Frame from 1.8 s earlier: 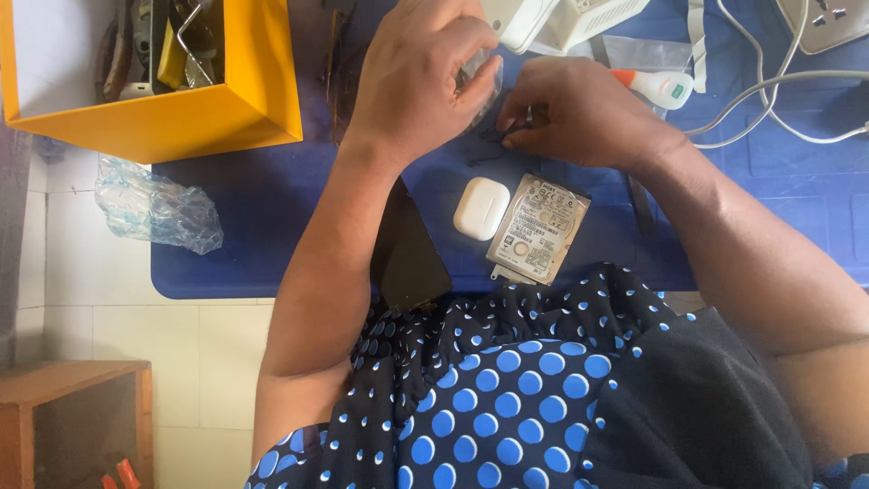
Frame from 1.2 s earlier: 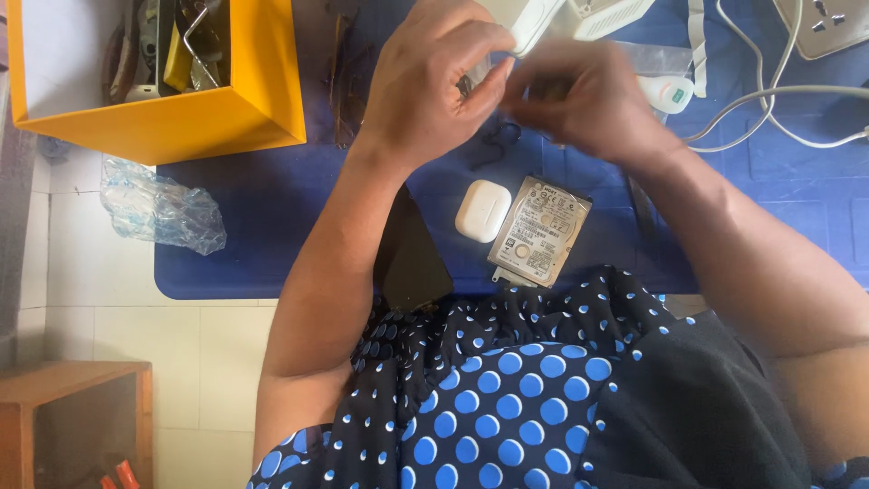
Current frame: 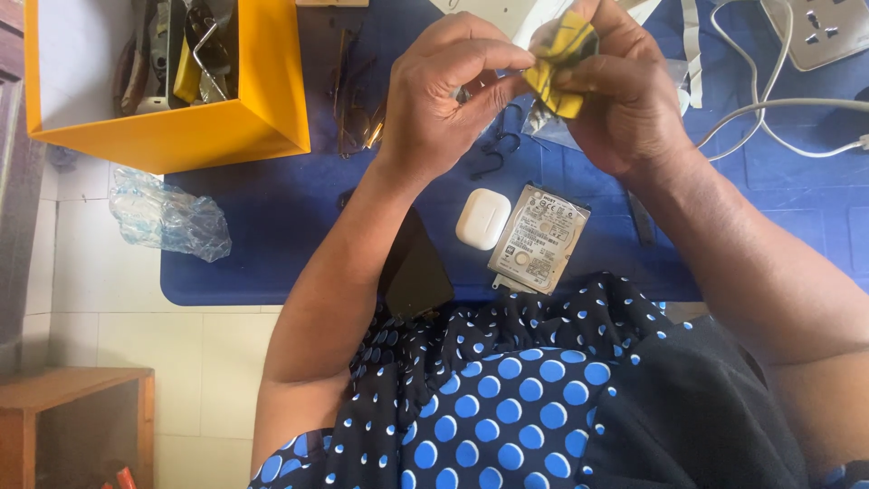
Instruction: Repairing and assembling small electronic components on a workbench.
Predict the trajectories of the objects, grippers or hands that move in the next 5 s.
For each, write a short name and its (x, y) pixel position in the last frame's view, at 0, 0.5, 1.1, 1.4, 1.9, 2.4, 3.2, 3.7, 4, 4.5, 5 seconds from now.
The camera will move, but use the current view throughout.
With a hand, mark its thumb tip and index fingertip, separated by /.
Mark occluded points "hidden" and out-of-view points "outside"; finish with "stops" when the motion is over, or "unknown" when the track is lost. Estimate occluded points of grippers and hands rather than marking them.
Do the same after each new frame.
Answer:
yellow and dark patterned cloth: (559, 68) (558, 76) (549, 74) (549, 73) (538, 100) (543, 110) (548, 109) (554, 98) (543, 97) (540, 104) (532, 102)
left hand: (524, 78)/(528, 60) (518, 81)/(525, 65) (531, 81)/(533, 55) (528, 76)/(530, 51) (528, 82)/(517, 68) (537, 93)/(511, 81) (527, 91)/(523, 73) (538, 81)/(527, 64) (525, 66)/(526, 45) (521, 74)/(518, 58) (466, 93)/(453, 85)
right hand: (570, 76)/(571, 43) (547, 71)/(546, 34) (542, 64)/(561, 30) (555, 62)/(558, 50) (547, 71)/(551, 64) (546, 66)/(537, 70) (542, 65)/(530, 69) (553, 46)/(533, 51) (553, 46)/(529, 60) (543, 62)/(533, 59) (536, 66)/(532, 58)

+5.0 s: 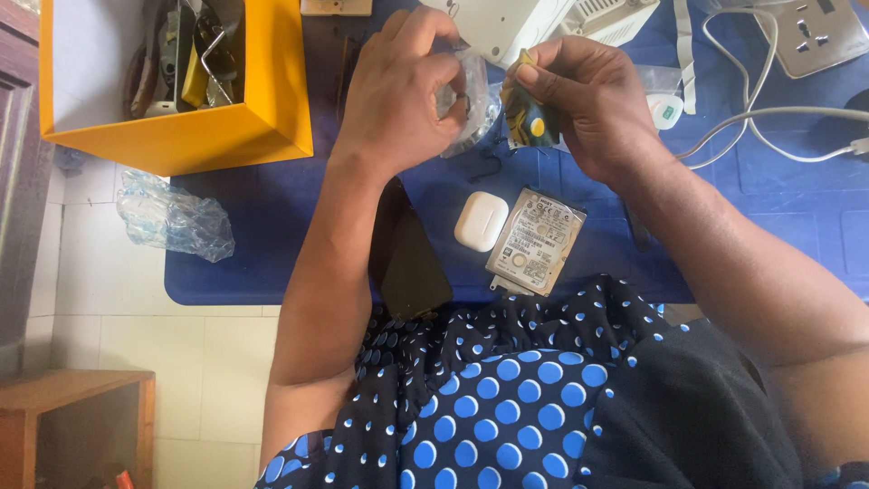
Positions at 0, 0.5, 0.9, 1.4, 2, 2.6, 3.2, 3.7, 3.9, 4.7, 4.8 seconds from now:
yellow and dark patterned cloth: (527, 109) (552, 140) (530, 125) (526, 130) (559, 101) (557, 95) (528, 86) (534, 77) (537, 72) stops
black metal hook: (497, 144) (497, 144) (497, 144) (504, 149) (523, 96) hidden hidden (508, 61) stops
left hand: (462, 101)/(450, 92) (477, 83)/(464, 77) (473, 69)/(474, 59) (490, 70)/(485, 62) (520, 102)/(510, 96) (503, 82)/(501, 78) (491, 83)/(500, 67) (496, 69)/(505, 58) stops
right hand: (531, 75)/(526, 67) (530, 97)/(521, 95) (507, 148)/(509, 128) (513, 155)/(518, 136) (512, 104)/(529, 90) (580, 66)/(564, 24) (526, 82)/(537, 59) (543, 64)/(550, 59) (547, 60)/(553, 42) (540, 61)/(546, 42) (539, 63)/(543, 43)

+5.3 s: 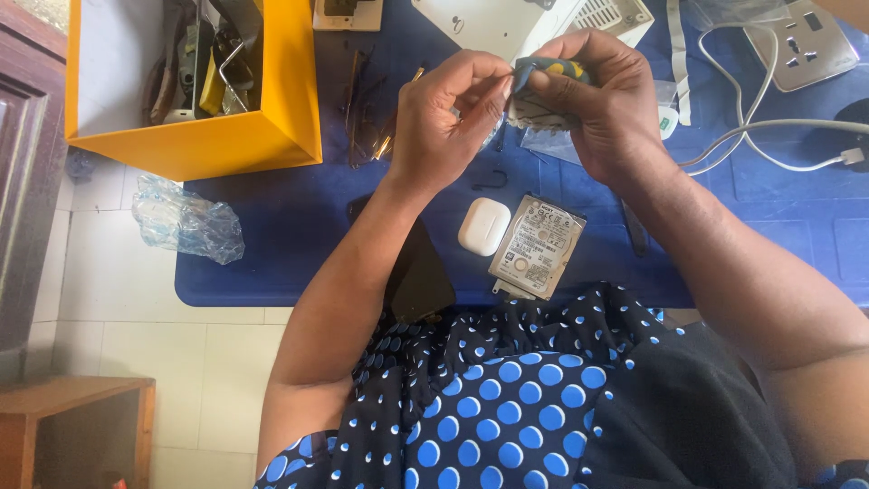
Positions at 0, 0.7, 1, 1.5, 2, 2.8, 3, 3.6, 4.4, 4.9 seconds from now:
yellow and dark patterned cloth: (547, 88) (550, 98) (560, 112) (560, 118) (558, 119) (551, 126) (557, 123) (551, 85) (552, 81) (538, 86)
black metal hook: (515, 72) (508, 57) (513, 67) (516, 77) (503, 72) (497, 78) (491, 78) (508, 71) (520, 80) (510, 81)
left hand: (508, 84)/(509, 77) (493, 69)/(493, 70) (498, 77)/(495, 79) (497, 80)/(501, 66) (481, 72)/(495, 58) (498, 81)/(504, 73) (492, 77)/(500, 77) (506, 88)/(511, 64) (505, 95)/(517, 78) (510, 94)/(515, 55)
right hand: (539, 81)/(542, 63) (544, 77)/(559, 71) (549, 89)/(551, 63) (536, 79)/(537, 82) (536, 81)/(534, 84) (523, 91)/(521, 97) (547, 79)/(538, 80) (550, 79)/(551, 53) (539, 72)/(542, 46) (546, 85)/(541, 56)

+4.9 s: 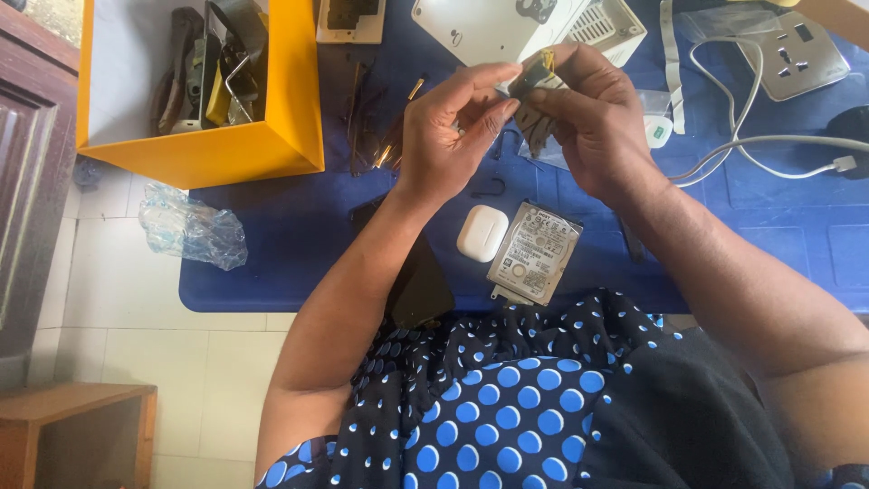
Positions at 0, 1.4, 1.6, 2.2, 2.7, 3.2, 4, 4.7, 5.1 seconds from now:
yellow and dark patterned cloth: (535, 98) (536, 112) (535, 112) (544, 105) (549, 112) (522, 144) (518, 149) (543, 116) (549, 115)
black metal hook: (508, 92) (482, 95) (477, 94) hidden hidden hidden hidden hidden hidden
black metal hook: (508, 140) (508, 140) (508, 140) (508, 140) (508, 140) hidden hidden (505, 122) (513, 100)
small clear bag of metal parts: (478, 135) (478, 135) (478, 135) (473, 125) (475, 128) (478, 123) (476, 125) (466, 92) (466, 92)
left hand: (508, 106)/(512, 68) (479, 97)/(480, 85) (476, 95)/(469, 92) (469, 101)/(468, 83) (477, 101)/(468, 100) (486, 96)/(479, 93) (492, 102)/(485, 102) (504, 103)/(494, 108) (512, 109)/(503, 119)
right hand: (543, 97)/(538, 68) (546, 105)/(543, 83) (543, 106)/(540, 86) (549, 102)/(539, 64) (506, 137)/(527, 129) (504, 163)/(503, 144) (509, 164)/(511, 143) (509, 129)/(513, 125) (519, 109)/(515, 106)

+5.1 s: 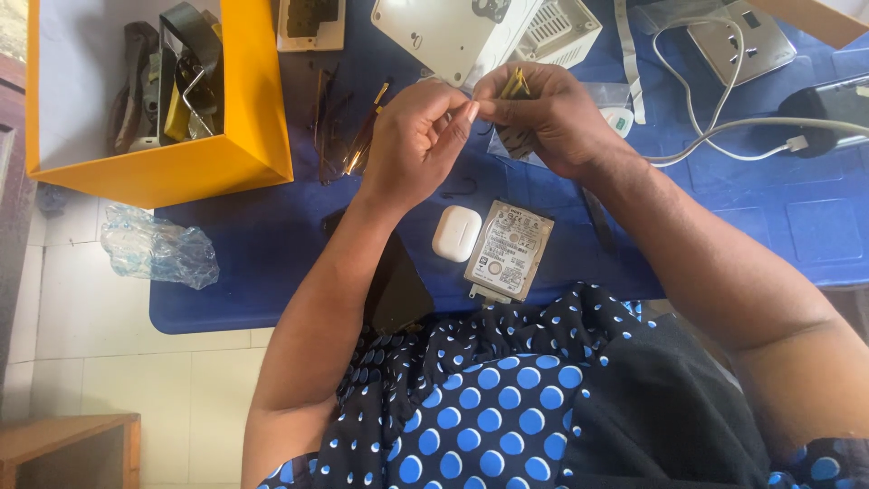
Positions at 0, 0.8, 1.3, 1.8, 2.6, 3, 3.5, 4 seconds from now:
yellow and dark patterned cloth: (515, 111) (522, 113) (526, 104) (512, 87) (486, 102) (503, 101) (517, 112) (495, 126)
black metal hook: (472, 99) (477, 95) (485, 95) (480, 85) (460, 75) (477, 106) (476, 103) (470, 97)
left hand: (476, 107)/(469, 117) (473, 122)/(464, 133) (479, 125)/(465, 139) (478, 122)/(466, 135) (464, 104)/(457, 120) (472, 133)/(458, 148) (457, 112)/(451, 131) (462, 105)/(463, 103)
right hand: (485, 107)/(480, 104) (494, 89)/(491, 91) (514, 61)/(506, 70) (515, 86)/(501, 47) (489, 101)/(481, 91) (493, 100)/(486, 88) (505, 87)/(488, 94) (482, 118)/(467, 108)

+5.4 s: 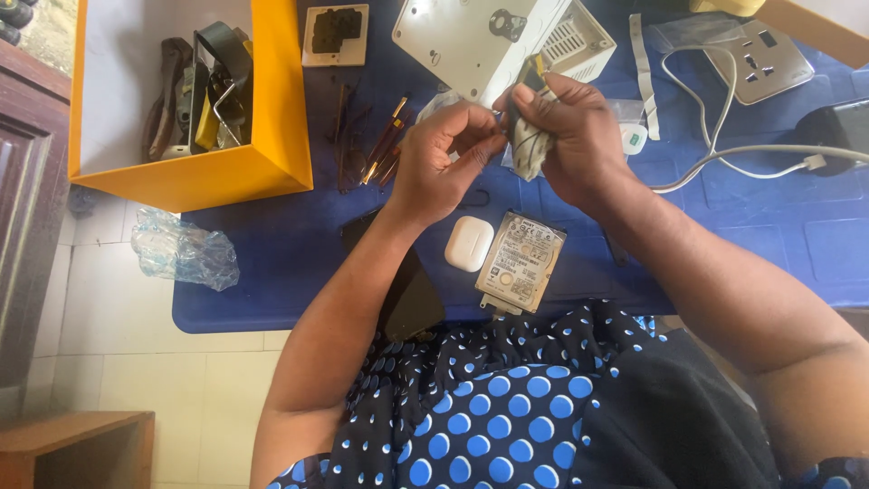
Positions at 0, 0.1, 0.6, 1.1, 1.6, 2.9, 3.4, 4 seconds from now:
yellow and dark patterned cloth: (530, 120) (532, 117) (514, 102) (519, 116) (526, 110) (501, 123) (494, 143) (501, 122)
black metal hook: (500, 120) (499, 117) (499, 117) (490, 119) (496, 102) (486, 97) (473, 82) (459, 98)
left hand: (503, 141)/(499, 137) (500, 139)/(493, 136) (494, 137)/(484, 139) (492, 132)/(480, 138) (488, 130)/(480, 134) (489, 124)/(480, 128) (478, 111)/(472, 112) (462, 120)/(446, 124)
right hand: (526, 89)/(510, 91) (528, 85)/(507, 97) (524, 99)/(495, 71) (506, 111)/(497, 106) (514, 100)/(507, 88) (505, 115)/(490, 100) (492, 128)/(480, 124) (507, 106)/(490, 99)

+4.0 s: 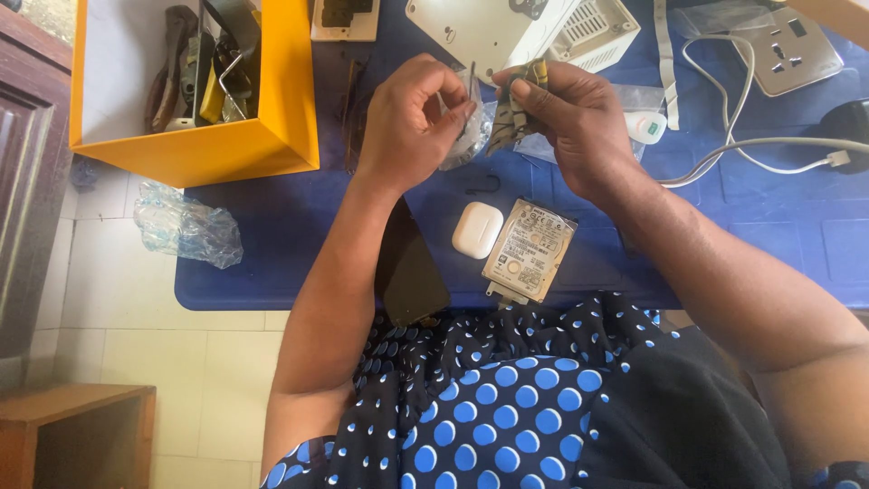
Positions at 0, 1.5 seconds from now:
yellow and dark patterned cloth: (515, 106) (475, 148)
left hand: (473, 104)/(458, 107) (459, 93)/(460, 85)
right hand: (522, 89)/(504, 81) (485, 161)/(469, 138)

